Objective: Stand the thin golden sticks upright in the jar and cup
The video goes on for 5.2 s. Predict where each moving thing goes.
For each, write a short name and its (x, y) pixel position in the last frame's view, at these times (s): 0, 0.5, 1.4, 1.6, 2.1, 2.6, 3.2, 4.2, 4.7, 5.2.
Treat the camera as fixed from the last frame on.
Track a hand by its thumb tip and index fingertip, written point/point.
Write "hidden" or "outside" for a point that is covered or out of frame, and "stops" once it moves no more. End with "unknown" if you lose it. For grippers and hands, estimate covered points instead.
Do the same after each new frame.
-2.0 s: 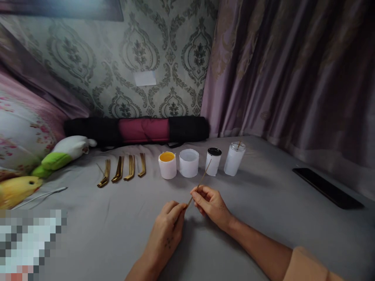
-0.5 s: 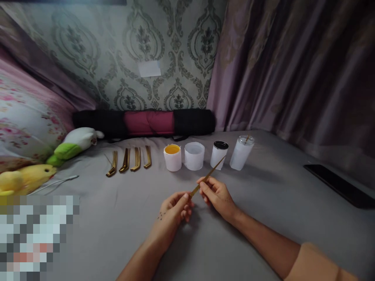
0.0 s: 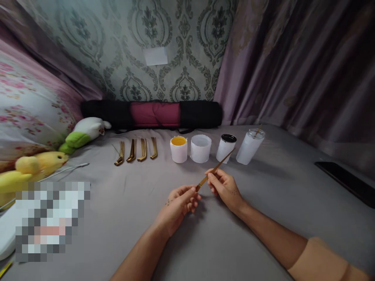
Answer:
thin golden stick: (213, 170) (213, 171) (212, 177) (213, 176) (213, 178) (228, 171) (279, 132) (270, 128) (267, 126) (261, 131)
left hand: (197, 188)/(199, 188) (198, 192)/(199, 189) (197, 194)/(197, 190) (196, 194)/(197, 190) (196, 193)/(196, 190) (192, 189)/(193, 188) (185, 185)/(189, 185) stops
right hand: (209, 174)/(207, 175) (210, 176)/(206, 177) (230, 161)/(223, 163) (236, 157)/(230, 160) (240, 156)/(235, 160) (257, 151)/(254, 154) (332, 115)/(325, 117) unknown

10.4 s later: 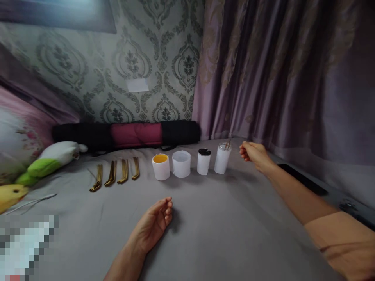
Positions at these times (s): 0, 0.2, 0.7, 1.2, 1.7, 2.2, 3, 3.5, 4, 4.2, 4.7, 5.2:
left hand: (168, 202)/(170, 199) (168, 200)/(170, 199) (166, 199)/(169, 198) (166, 199)/(168, 198) (166, 198)/(168, 198) (169, 199)/(170, 198) (155, 184)/(154, 185) (148, 177)/(148, 176) (140, 173)/(141, 174) (139, 173)/(140, 173) stops
right hand: (243, 143)/(241, 148) (238, 149)/(237, 154) (219, 160)/(221, 165) (194, 170)/(196, 178) (184, 182)/(184, 192) (184, 185)/(184, 194) (184, 186)/(184, 195) stops

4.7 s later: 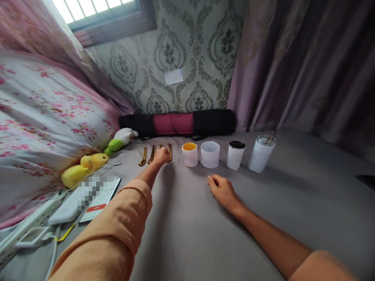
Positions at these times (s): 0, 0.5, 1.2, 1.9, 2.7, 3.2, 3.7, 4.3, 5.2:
left hand: (169, 157)/(170, 156) (170, 157)/(170, 157) (170, 159)/(172, 158) (170, 159)/(171, 158) (171, 159)/(172, 159) (172, 159)/(172, 159) (173, 157)/(172, 158) (175, 155)/(175, 154) (180, 164)/(181, 161)

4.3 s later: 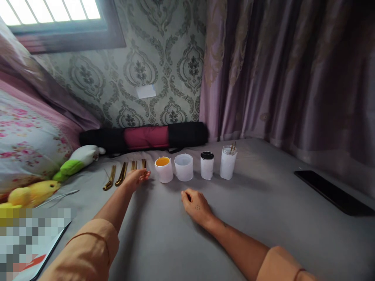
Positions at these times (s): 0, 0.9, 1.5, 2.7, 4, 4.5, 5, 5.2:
thin golden stick: (145, 169) (147, 174) (148, 180) (166, 169) (188, 187) stops
left hand: (148, 171)/(147, 170) (152, 181)/(154, 178) (156, 186)/(159, 184) (164, 197)/(170, 191) (167, 203)/(172, 195) (167, 202)/(172, 198) (165, 199)/(171, 196) (165, 197)/(169, 196)
right hand: (184, 193)/(186, 203) (184, 193)/(185, 203) (181, 193)/(183, 202) (180, 194)/(180, 196) (178, 196)/(177, 190) (179, 192)/(179, 190) (182, 190)/(181, 189) (183, 190)/(182, 189)

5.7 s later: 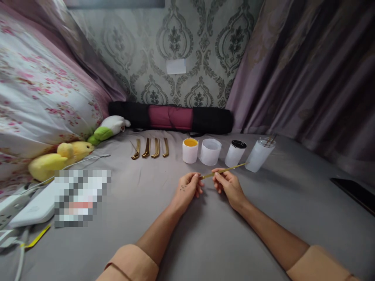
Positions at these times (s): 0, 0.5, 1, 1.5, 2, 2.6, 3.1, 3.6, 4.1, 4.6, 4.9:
thin golden stick: (221, 172) (225, 170) (220, 175) (222, 176) (225, 175) (267, 161) (305, 145) (315, 133) (311, 128) (290, 129) (280, 133)
left hand: (199, 173)/(202, 176) (204, 179)/(206, 182) (202, 179)/(204, 182) (202, 179)/(204, 181) (199, 176)/(203, 179) (190, 174)/(194, 174) stops
right hand: (216, 174)/(213, 172) (216, 175)/(214, 174) (235, 167)/(231, 168) (249, 166)/(245, 167) (251, 165)/(250, 167) (308, 153)/(306, 153) (361, 134)/(358, 135) outside/(373, 118) (365, 107)/(355, 110) (321, 108)/(314, 110) (299, 114)/(295, 116)

